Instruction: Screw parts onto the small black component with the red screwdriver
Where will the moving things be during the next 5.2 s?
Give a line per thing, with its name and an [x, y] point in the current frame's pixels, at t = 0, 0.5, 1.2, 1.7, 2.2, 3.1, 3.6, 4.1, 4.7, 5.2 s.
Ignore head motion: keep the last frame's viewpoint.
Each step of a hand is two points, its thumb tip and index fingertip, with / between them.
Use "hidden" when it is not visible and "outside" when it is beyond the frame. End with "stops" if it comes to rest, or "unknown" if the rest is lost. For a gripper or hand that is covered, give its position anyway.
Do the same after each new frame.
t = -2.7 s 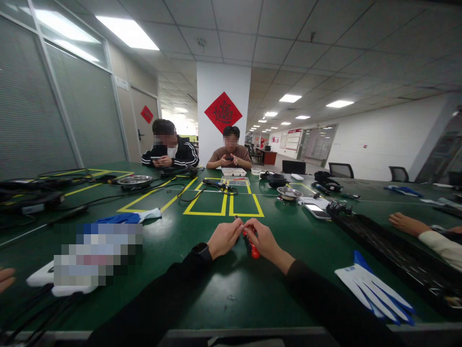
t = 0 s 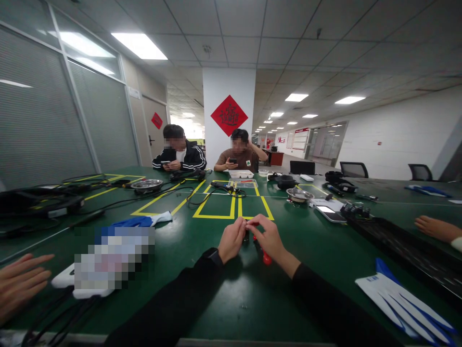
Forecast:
red and black screwdriver: [264, 254] [264, 254] [264, 254] [264, 254] [264, 254] [262, 252] [289, 211] [288, 217] [294, 215] [282, 219]
left hand: [245, 223]/[247, 232] [244, 227]/[244, 216] [249, 241]/[250, 233] [249, 241]/[249, 233] [249, 242]/[249, 233] [250, 237]/[252, 230] [250, 239]/[253, 227] [251, 240]/[254, 228] [251, 238]/[253, 230] [251, 240]/[250, 234]
right hand: [250, 227]/[249, 226] [253, 228]/[252, 228] [249, 234]/[248, 235] [249, 238]/[249, 238] [249, 238]/[249, 239] [265, 241]/[259, 240] [277, 211]/[275, 205] [275, 215]/[275, 206] [276, 218]/[274, 209] [263, 225]/[260, 219]

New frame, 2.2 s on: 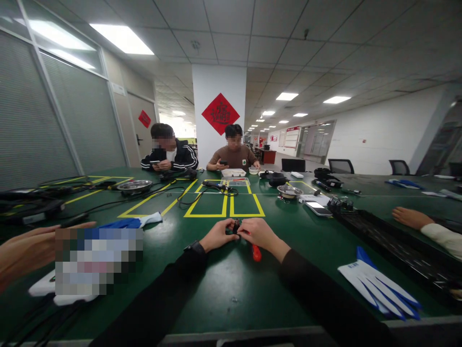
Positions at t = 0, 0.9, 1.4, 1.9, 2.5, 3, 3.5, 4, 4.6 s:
red and black screwdriver: [256, 252] [248, 246] [273, 205] [271, 210] [275, 208] [263, 212] [263, 212] [256, 204] [251, 202]
right hand: [239, 234]/[239, 235] [255, 236]/[249, 236] [266, 207]/[264, 201] [263, 211]/[263, 202] [264, 214]/[262, 205] [252, 221]/[249, 215] [251, 220]/[249, 215] [250, 215]/[249, 207] [245, 217]/[247, 209]

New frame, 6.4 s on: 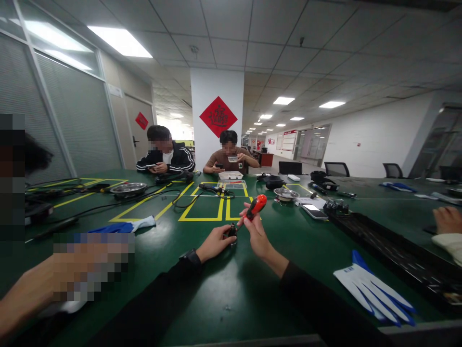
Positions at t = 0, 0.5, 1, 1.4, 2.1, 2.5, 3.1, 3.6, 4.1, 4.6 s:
right hand: [247, 218]/[246, 208] [245, 222]/[244, 214] [249, 217]/[248, 208] [246, 218]/[246, 211] [246, 221]/[241, 219] [243, 222]/[245, 217] [247, 219]/[248, 209] [246, 219]/[250, 211] [247, 218]/[250, 209] [246, 221]/[245, 213]

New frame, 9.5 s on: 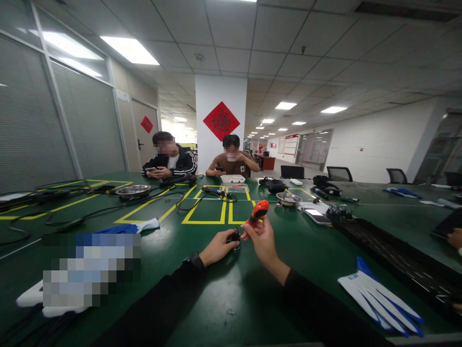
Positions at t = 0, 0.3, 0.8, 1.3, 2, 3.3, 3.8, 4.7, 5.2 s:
red and black screwdriver: [257, 214] [258, 212] [263, 215] [264, 216] [262, 216] [267, 220] [267, 218] [266, 216] [264, 215]

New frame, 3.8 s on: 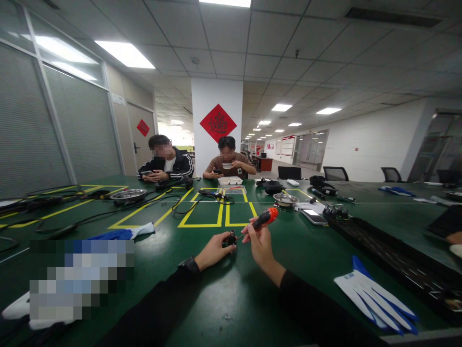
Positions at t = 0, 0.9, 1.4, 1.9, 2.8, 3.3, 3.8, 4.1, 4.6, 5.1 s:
red and black screwdriver: [262, 220] [261, 218] [258, 216] [257, 214] stops

